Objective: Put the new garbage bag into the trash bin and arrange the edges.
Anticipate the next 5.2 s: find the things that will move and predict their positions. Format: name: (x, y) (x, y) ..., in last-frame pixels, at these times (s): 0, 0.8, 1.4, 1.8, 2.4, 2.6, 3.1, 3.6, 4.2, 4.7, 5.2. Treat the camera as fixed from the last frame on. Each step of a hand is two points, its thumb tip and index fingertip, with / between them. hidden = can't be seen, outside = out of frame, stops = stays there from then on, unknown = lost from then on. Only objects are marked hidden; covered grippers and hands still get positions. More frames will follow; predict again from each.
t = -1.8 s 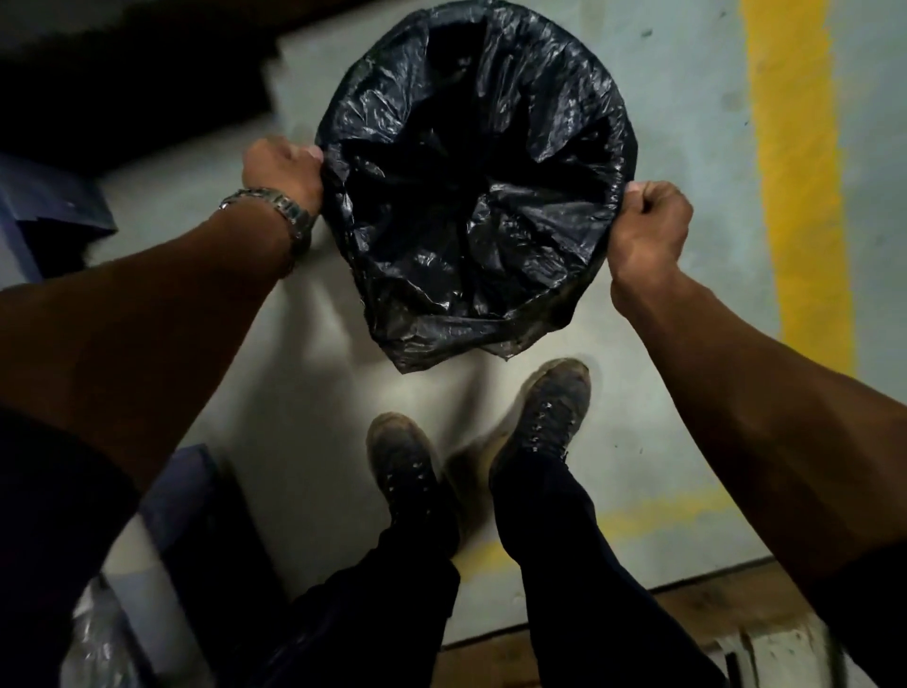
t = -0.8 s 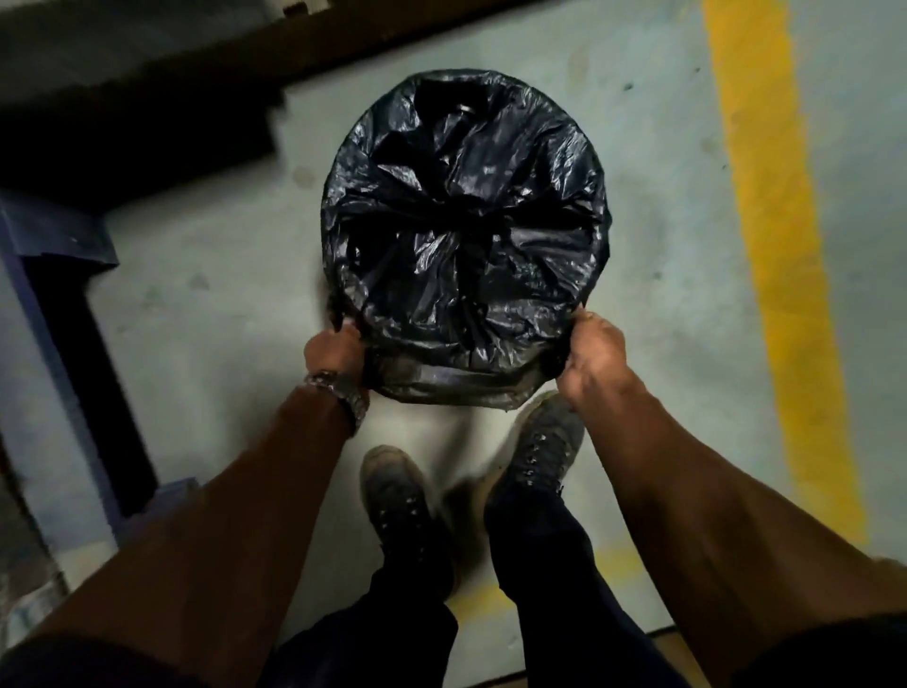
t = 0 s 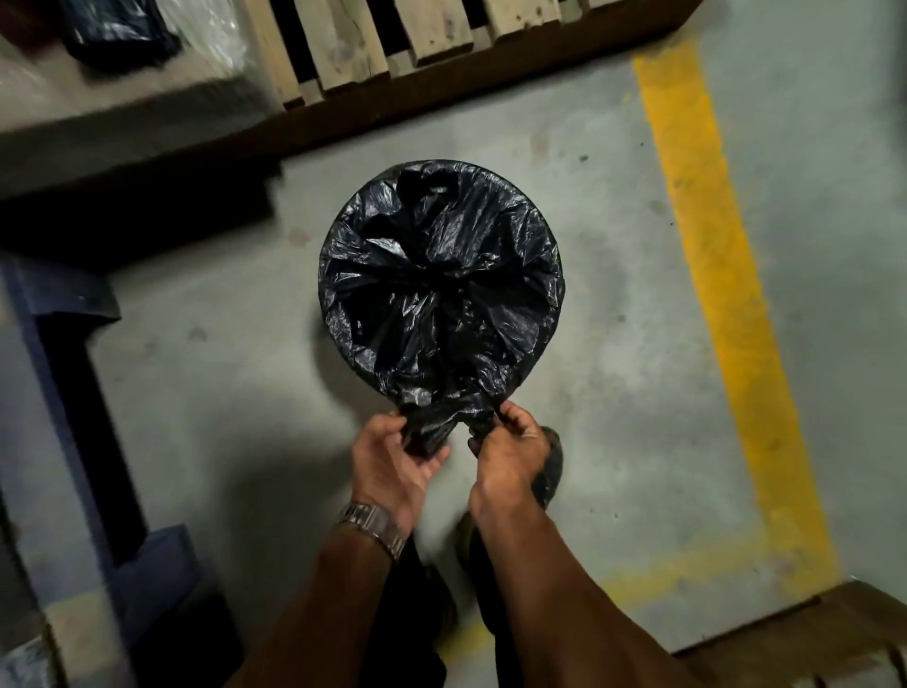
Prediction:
black garbage bag liner: (441, 291) (438, 286) (436, 289) (435, 286) (444, 274) (451, 270) (443, 281) (447, 287) stops
left hand: (414, 413)/(425, 406) (472, 419)/(470, 418) (437, 430)/(455, 430) (444, 435)/(448, 458) (490, 403)/(533, 369) (520, 391)/(552, 353) (536, 384)/(531, 377) (517, 401)/(548, 340) (367, 349)/(364, 338) (365, 352)/(359, 357) (363, 350)/(359, 351)
right hand: (483, 419)/(492, 401) (473, 425)/(466, 428) (453, 418)/(447, 436) (440, 420)/(454, 429) (504, 400)/(501, 413) (530, 386)/(523, 397) (574, 375)/(555, 384) (552, 386)/(542, 377) (547, 378)/(549, 354) (557, 362)/(558, 351) (535, 347)/(533, 338)

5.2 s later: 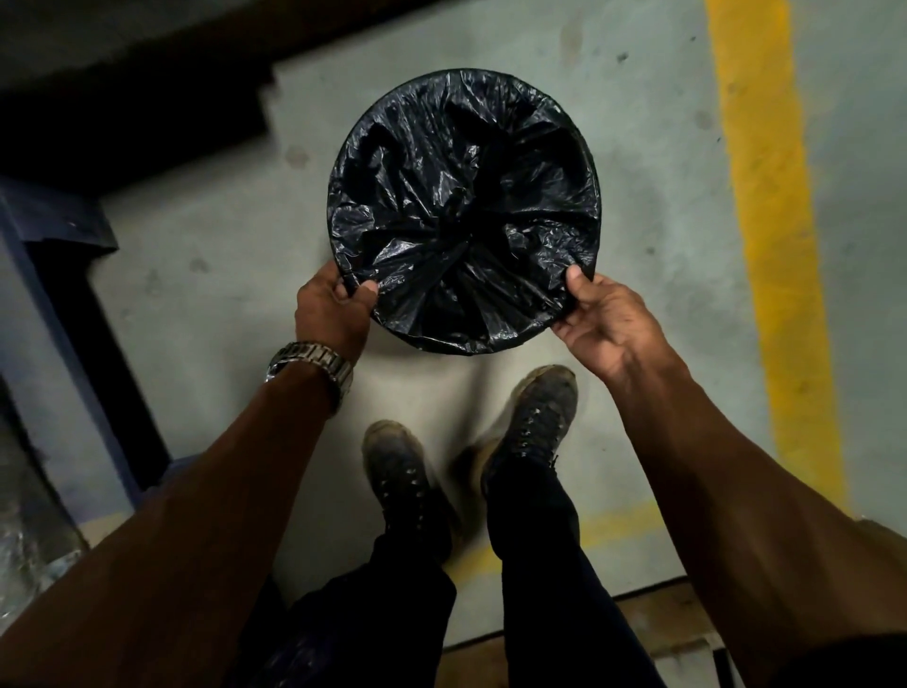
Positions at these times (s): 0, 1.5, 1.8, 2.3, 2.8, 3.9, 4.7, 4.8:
round trash bin: (463, 211) (462, 217) (462, 216) (460, 218) (329, 254) outside outside outside
black garbage bag liner: (463, 211) (459, 216) (458, 215) (454, 218) (314, 255) outside outside outside
left hand: (370, 279)/(365, 280) (367, 268)/(341, 263) (371, 292)/(363, 282) (374, 278)/(342, 266) (271, 336)/(222, 318) (80, 344)/(97, 381) outside outside
right hand: (557, 277)/(556, 268) (545, 283)/(571, 271) (534, 301)/(550, 282) (573, 248)/(600, 237) (476, 272)/(496, 241) (81, 156)/(68, 97) outside outside

